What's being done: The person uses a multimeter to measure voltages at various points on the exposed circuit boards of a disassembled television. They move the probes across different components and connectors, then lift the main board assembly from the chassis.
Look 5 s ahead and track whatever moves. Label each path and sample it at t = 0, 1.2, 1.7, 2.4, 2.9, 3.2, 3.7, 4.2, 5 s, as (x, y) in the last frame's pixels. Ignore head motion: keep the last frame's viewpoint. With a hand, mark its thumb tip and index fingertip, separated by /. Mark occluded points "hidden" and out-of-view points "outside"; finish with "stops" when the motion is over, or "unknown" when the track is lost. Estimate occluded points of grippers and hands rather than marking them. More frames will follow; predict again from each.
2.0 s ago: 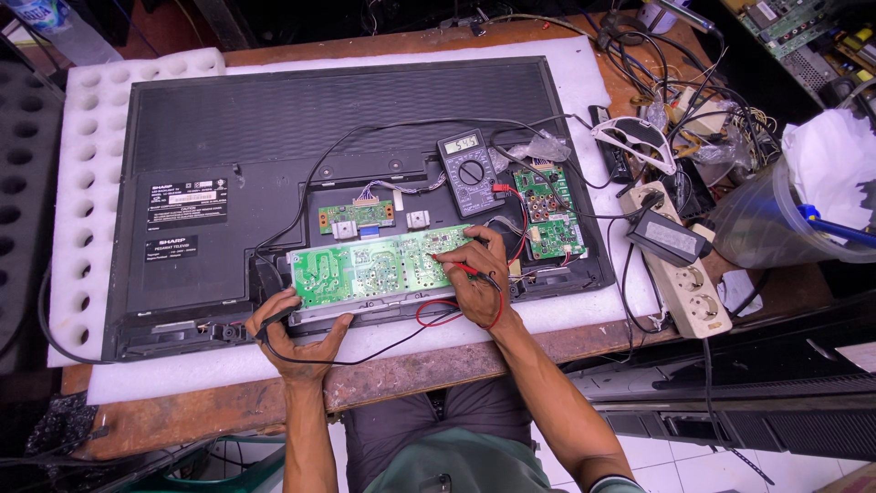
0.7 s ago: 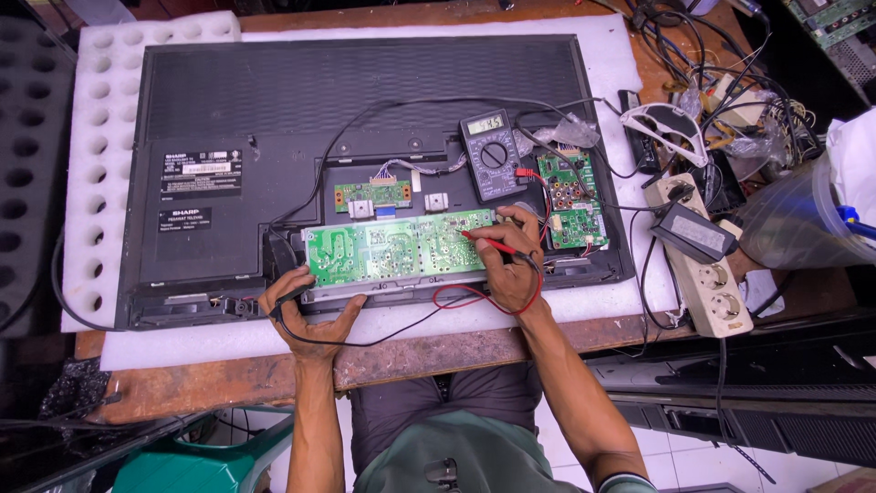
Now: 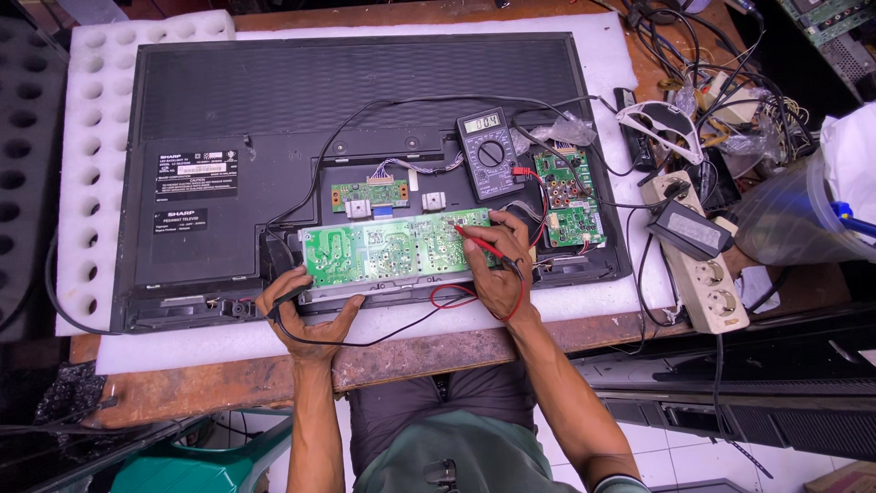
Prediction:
red multimeter probe: (483, 244) (478, 251) (512, 250) (499, 252) (496, 253) (497, 252) (510, 249) stops
right hand: (468, 242)/(466, 230) (463, 244)/(456, 241) (500, 241)/(492, 238) (481, 245)/(473, 245) (479, 244)/(471, 246) (479, 244)/(471, 246) (496, 240)/(486, 240) stops

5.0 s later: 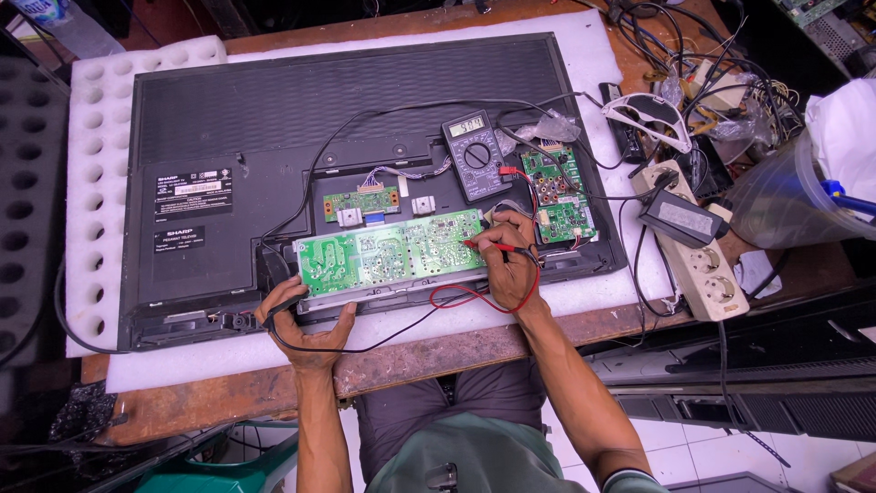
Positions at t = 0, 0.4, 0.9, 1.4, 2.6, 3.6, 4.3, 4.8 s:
red multimeter probe: (498, 246) (498, 246) (498, 246) (517, 230) (496, 240) (495, 239) (514, 236) (515, 235)
right hand: (486, 236)/(474, 240) (483, 239)/(475, 243) (485, 240)/(476, 243) (518, 226)/(501, 227) (478, 237)/(474, 232) (476, 237)/(472, 234) (498, 232)/(491, 231) (496, 232)/(492, 229)

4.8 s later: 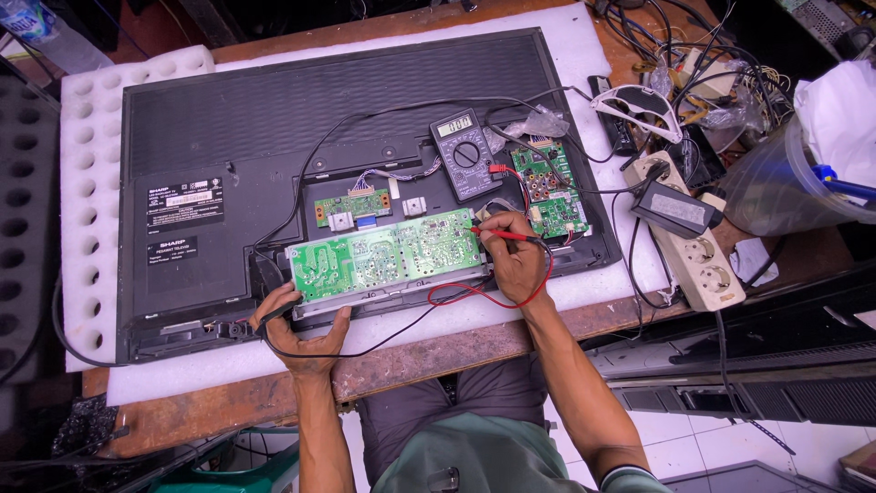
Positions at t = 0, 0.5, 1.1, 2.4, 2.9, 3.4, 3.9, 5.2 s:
red multimeter probe: (505, 234) (512, 227) (498, 253) stops
right hand: (486, 231)/(482, 229) (494, 227)/(487, 223) (478, 250)/(474, 252) (481, 247)/(474, 251) (479, 248)/(475, 253) (478, 249)/(473, 253) (478, 249)/(473, 254) (477, 251)/(473, 246)

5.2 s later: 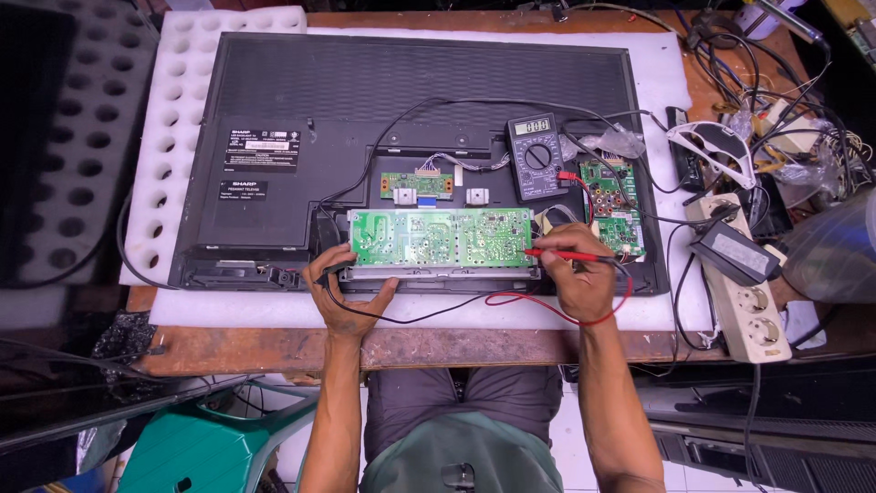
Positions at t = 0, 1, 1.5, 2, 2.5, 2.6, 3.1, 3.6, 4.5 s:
red multimeter probe: (567, 255) (567, 244) (566, 247) (565, 249) (562, 251) (564, 252) (561, 248) (540, 301) (570, 248)
left hand: (398, 276)/(357, 258) (399, 276)/(357, 258) (399, 275)/(357, 256) (400, 277)/(357, 257) (399, 278)/(350, 252) (398, 283)/(339, 250) (386, 302)/(372, 309) (394, 301)/(377, 310) (395, 302)/(386, 309)
right hand: (542, 249)/(538, 243) (547, 239)/(542, 235) (547, 242)/(542, 238) (543, 243)/(540, 239) (539, 247)/(535, 245) (541, 247)/(537, 245) (540, 245)/(537, 231) (495, 322)/(487, 304) (551, 239)/(548, 232)

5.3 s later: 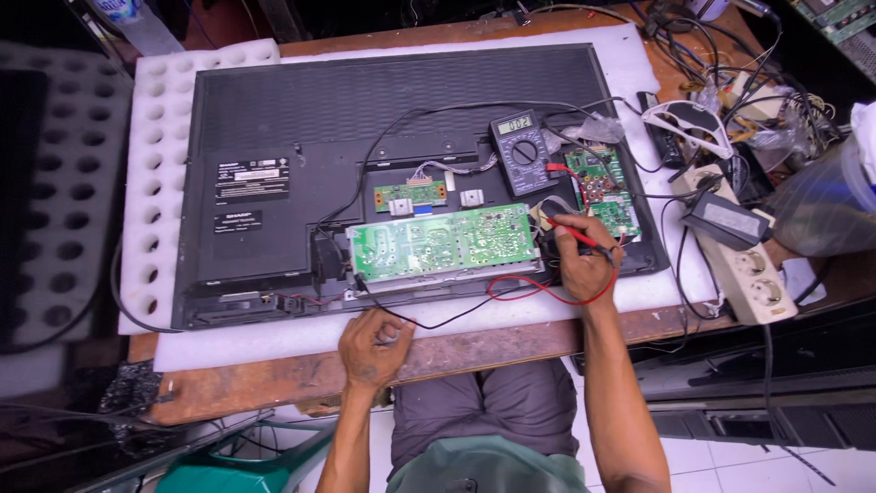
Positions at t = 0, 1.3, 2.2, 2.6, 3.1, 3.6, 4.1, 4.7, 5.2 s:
red multimeter probe: (580, 237) (573, 241) (531, 302) (512, 335) (455, 350) (362, 289) (529, 289) (604, 289) (577, 295)
black multimeter probe: (359, 281) (354, 291) (480, 296) (458, 305) (430, 307) (344, 318) (497, 271) (583, 259) (559, 269)
left hand: (412, 323)/(400, 329) (365, 274)/(362, 255) (514, 312)/(519, 301) (490, 329)/(481, 316) (466, 321)/(454, 314) (371, 294)/(338, 280) (531, 296)/(523, 284) (608, 289)/(615, 281) (582, 294)/(589, 285)
right hand: (562, 226)/(558, 218) (557, 234)/(547, 229) (515, 300)/(516, 296) (497, 331)/(497, 323) (502, 320)/(490, 304) (678, 192)/(613, 158) (638, 223)/(640, 202) (692, 190)/(710, 182) (726, 186)/(718, 179)

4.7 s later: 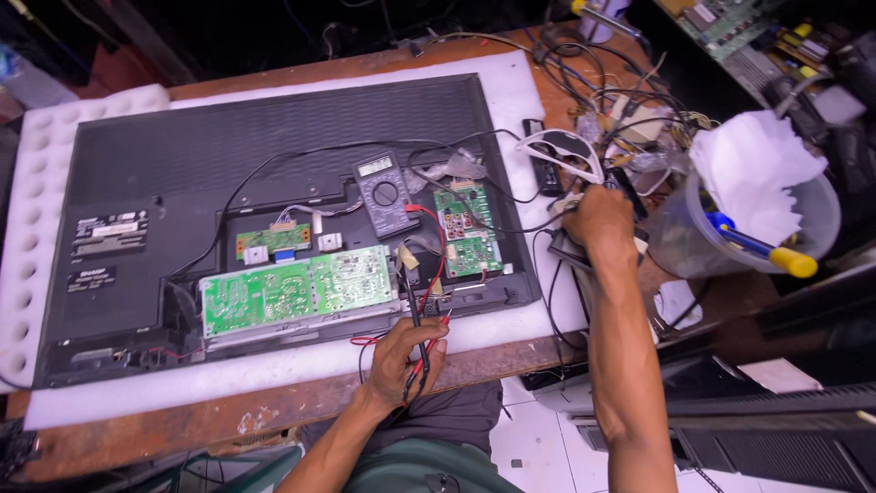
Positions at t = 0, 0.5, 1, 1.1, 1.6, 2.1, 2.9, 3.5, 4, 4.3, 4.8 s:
red multimeter probe: (433, 340) (408, 346) (303, 365) (277, 374) (235, 398) (304, 413) (325, 398) (318, 386) (314, 359) (322, 357) (371, 375)
black multimeter probe: (413, 310) (393, 319) (276, 341) (250, 347) (221, 361) (312, 381) (324, 368) (315, 344) (295, 310) (303, 310) (346, 386)
digital multimeter: (386, 194) (386, 194) (386, 194) (386, 194) (386, 194) (386, 194) (386, 194) (381, 195) (393, 193) (482, 215) (547, 178)
black power plug with cord: (580, 205) (589, 206) (539, 206) (500, 211) (366, 250) (394, 243) (325, 270) (319, 366) (309, 343) (319, 343) (359, 361)
left hand: (440, 339)/(441, 332) (416, 344)/(419, 336) (313, 358)/(304, 349) (289, 363)/(278, 353) (211, 395)/(244, 388) (296, 387)/(342, 359) (316, 379)/(346, 347) (297, 354)/(321, 354) (285, 334)/(303, 334) (293, 330)/(310, 330) (365, 374)/(375, 365)
right hand: (570, 220)/(590, 211) (606, 213)/(602, 206) (529, 206)/(552, 198) (478, 218)/(505, 203) (349, 264)/(361, 258) (405, 249)/(405, 234) (312, 287)/(306, 254) (365, 238)/(372, 202) (381, 242)/(403, 199) (465, 251)/(487, 203) (532, 201)/(570, 181)

